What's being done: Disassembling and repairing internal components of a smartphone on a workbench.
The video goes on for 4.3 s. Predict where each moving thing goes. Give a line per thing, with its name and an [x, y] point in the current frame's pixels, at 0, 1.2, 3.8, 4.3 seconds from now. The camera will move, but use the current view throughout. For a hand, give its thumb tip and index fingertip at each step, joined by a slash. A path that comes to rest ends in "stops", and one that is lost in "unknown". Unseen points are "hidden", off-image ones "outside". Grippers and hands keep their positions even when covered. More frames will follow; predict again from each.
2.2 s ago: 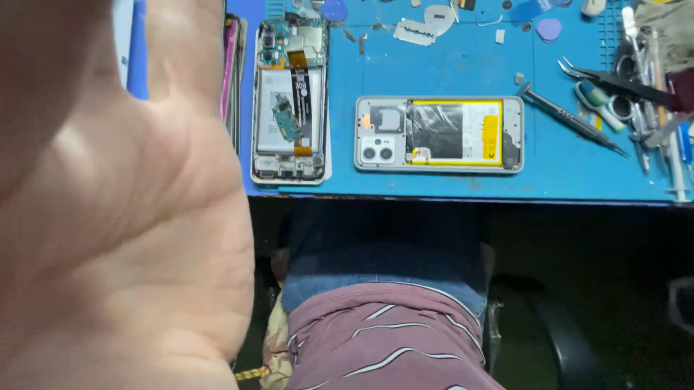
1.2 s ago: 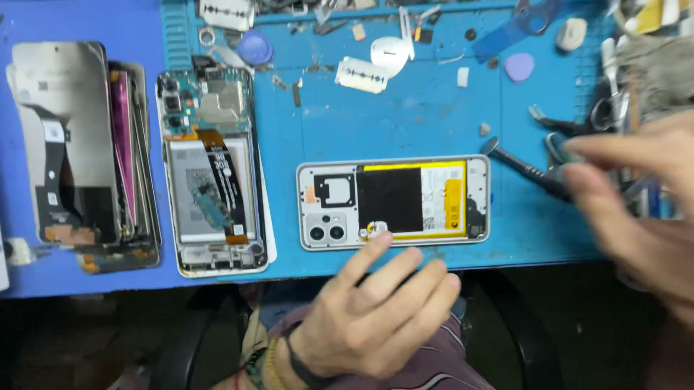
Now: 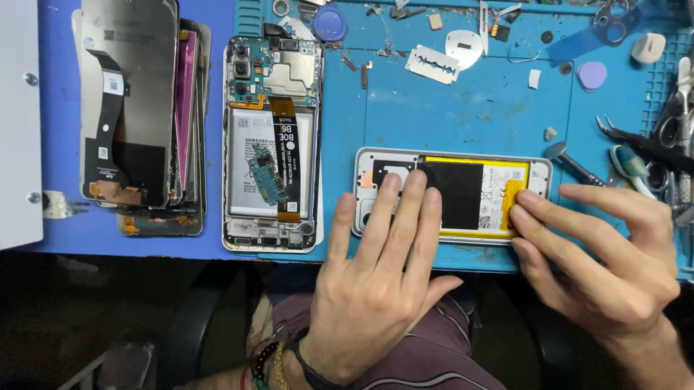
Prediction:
black curved tweezers: [648, 148] [692, 131] hidden [648, 134]
left hand: [455, 279]/[435, 197] [509, 273]/[525, 225] [491, 237]/[539, 226] [480, 219]/[506, 210]
right hand: [523, 232]/[516, 218] outside unknown

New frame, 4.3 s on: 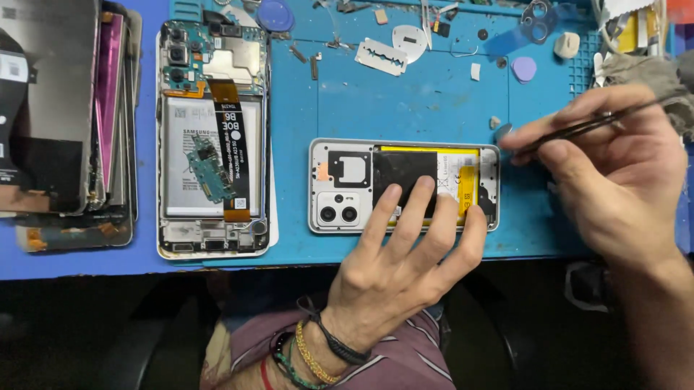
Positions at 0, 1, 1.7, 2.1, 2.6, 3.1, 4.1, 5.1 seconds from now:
black curved tweezers: [586, 127] [522, 137] [519, 139] [520, 143] [531, 157] [553, 187] [586, 241] [591, 249]
strip of amber tape: [467, 190] [467, 190] [467, 190] [466, 189] [467, 192] [474, 196] [493, 223] [510, 227]
left hand: [449, 217]/[472, 205] [452, 206]/[465, 196] [452, 210]/[464, 201] [451, 212]/[465, 202] [450, 214]/[461, 202] [453, 221]/[462, 201] [454, 250]/[465, 218] [459, 268]/[467, 233]
right hand: [547, 146]/[575, 108] [533, 133]/[560, 104] [534, 135]/[554, 101] [535, 134]/[560, 105] [552, 156]/[572, 133] [561, 181]/[596, 172] [596, 239]/[628, 236] [588, 258]/[617, 247]

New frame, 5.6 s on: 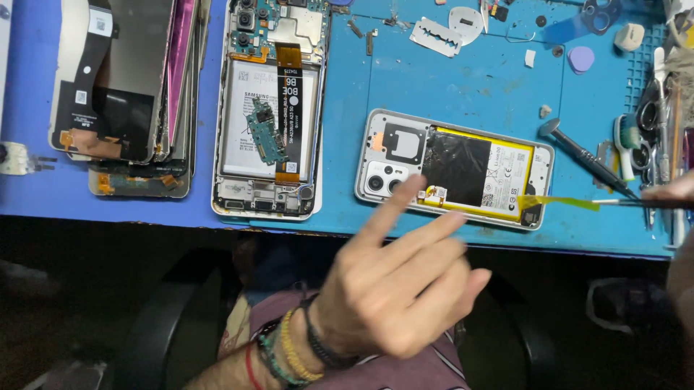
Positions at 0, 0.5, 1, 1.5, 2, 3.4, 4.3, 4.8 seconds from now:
black curved tweezers: [661, 203] [514, 65] [473, 67] [468, 72] [466, 77] [469, 73] stops
strip of amber tape: [558, 202] [436, 172] [427, 163] [428, 162] [427, 159] [424, 163] [419, 160] [417, 156]
left hand: [481, 266]/[458, 275] [397, 222]/[408, 206] [419, 200]/[427, 184] [424, 202]/[432, 184] [413, 201]/[423, 188] [420, 217]/[424, 194] [417, 204]/[426, 190] [431, 230]/[423, 189]
right hand: outside/[655, 193] [491, 98]/[514, 24] [465, 86]/[471, 14] [460, 83]/[467, 46] [462, 85]/[472, 32] [459, 89]/[462, 19] [459, 88]/[470, 19] [461, 90]/[479, 27]

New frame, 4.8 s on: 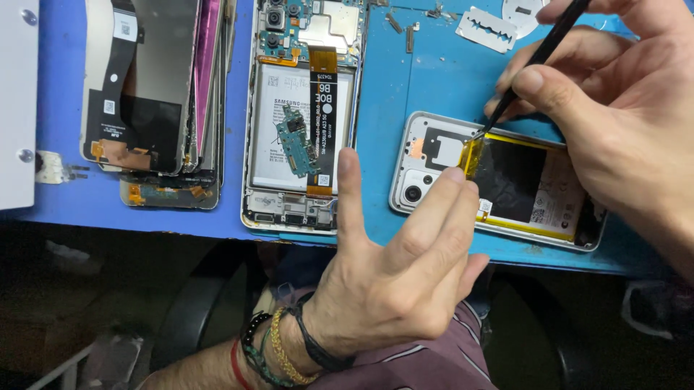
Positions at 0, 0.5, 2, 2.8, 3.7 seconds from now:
silver phone with yellow-edged battery: [499, 182] [502, 184] [506, 193] [508, 193] [526, 191]
black curved tweezers: [541, 56] [547, 53] [544, 213] [674, 185] outside
strip of amber tape: [471, 160] hidden [472, 184] hidden [505, 178]
left hand: [478, 242]/[475, 198] [520, 331]/[472, 213] [500, 364]/[481, 217] [511, 314]/[495, 163] [540, 284]/[507, 126]
right hand: [525, 81]/[558, 5] [530, 81]/[570, 1] [544, 188]/[545, 168] [655, 211]/[640, 186] outside

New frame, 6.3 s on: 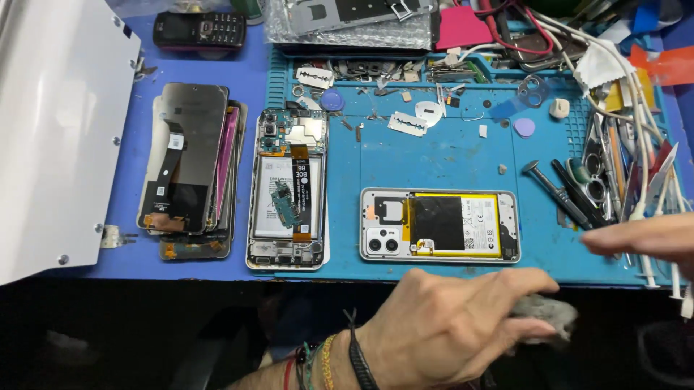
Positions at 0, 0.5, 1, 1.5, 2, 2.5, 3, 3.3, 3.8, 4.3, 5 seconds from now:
silver phone with yellow-edged battery: [439, 225] [439, 225] [439, 225] [436, 222] [435, 217] [435, 219] [436, 218] [430, 214] [428, 215] [419, 216] [427, 214]
grey cleaning rag: [542, 317] [481, 299] [609, 303] [570, 255] [561, 226] [518, 199] [494, 207] [492, 203] [468, 199] [402, 194] [491, 198]
left hand: [538, 328]/[537, 280] [441, 307]/[440, 298] [502, 322]/[504, 301] [489, 254]/[496, 238] [490, 246]/[491, 237] [492, 246]/[491, 239] [485, 253]/[486, 239] [484, 250]/[484, 237] [478, 252]/[480, 239] [479, 252]/[485, 234] [480, 253]/[480, 241]
right hand: [637, 363]/[609, 240] [482, 312]/[481, 295] [580, 274]/[596, 254] [531, 240]/[539, 226] [523, 207]/[538, 203] [509, 184]/[496, 174] [477, 190]/[467, 180] [468, 188]/[459, 178] [450, 185]/[437, 176] [406, 188]/[398, 177] [464, 183]/[455, 181]

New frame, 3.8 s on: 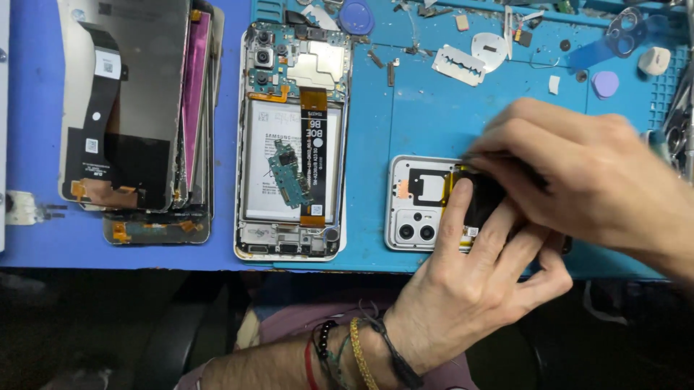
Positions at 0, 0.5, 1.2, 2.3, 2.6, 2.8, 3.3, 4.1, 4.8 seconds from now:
silver phone with yellow-edged battery: [477, 206] [465, 208] [475, 206] [494, 212] [504, 219] stops
grey cleaning rag: [493, 165] [407, 156] [511, 167] [618, 213] outside outside hidden hidden hidden
left hand: [527, 254]/[540, 244] [532, 257]/[549, 239] [529, 254]/[540, 246] [544, 258]/[564, 251] [546, 268]/[575, 247] [576, 308]/[617, 273] [519, 306]/[526, 308] [492, 315]/[533, 287] [484, 319]/[526, 302]
right hand: [504, 162]/[490, 150] [447, 163]/[439, 148] [521, 160]/[511, 158] [600, 213]/[621, 227] outside outside outside outside outside

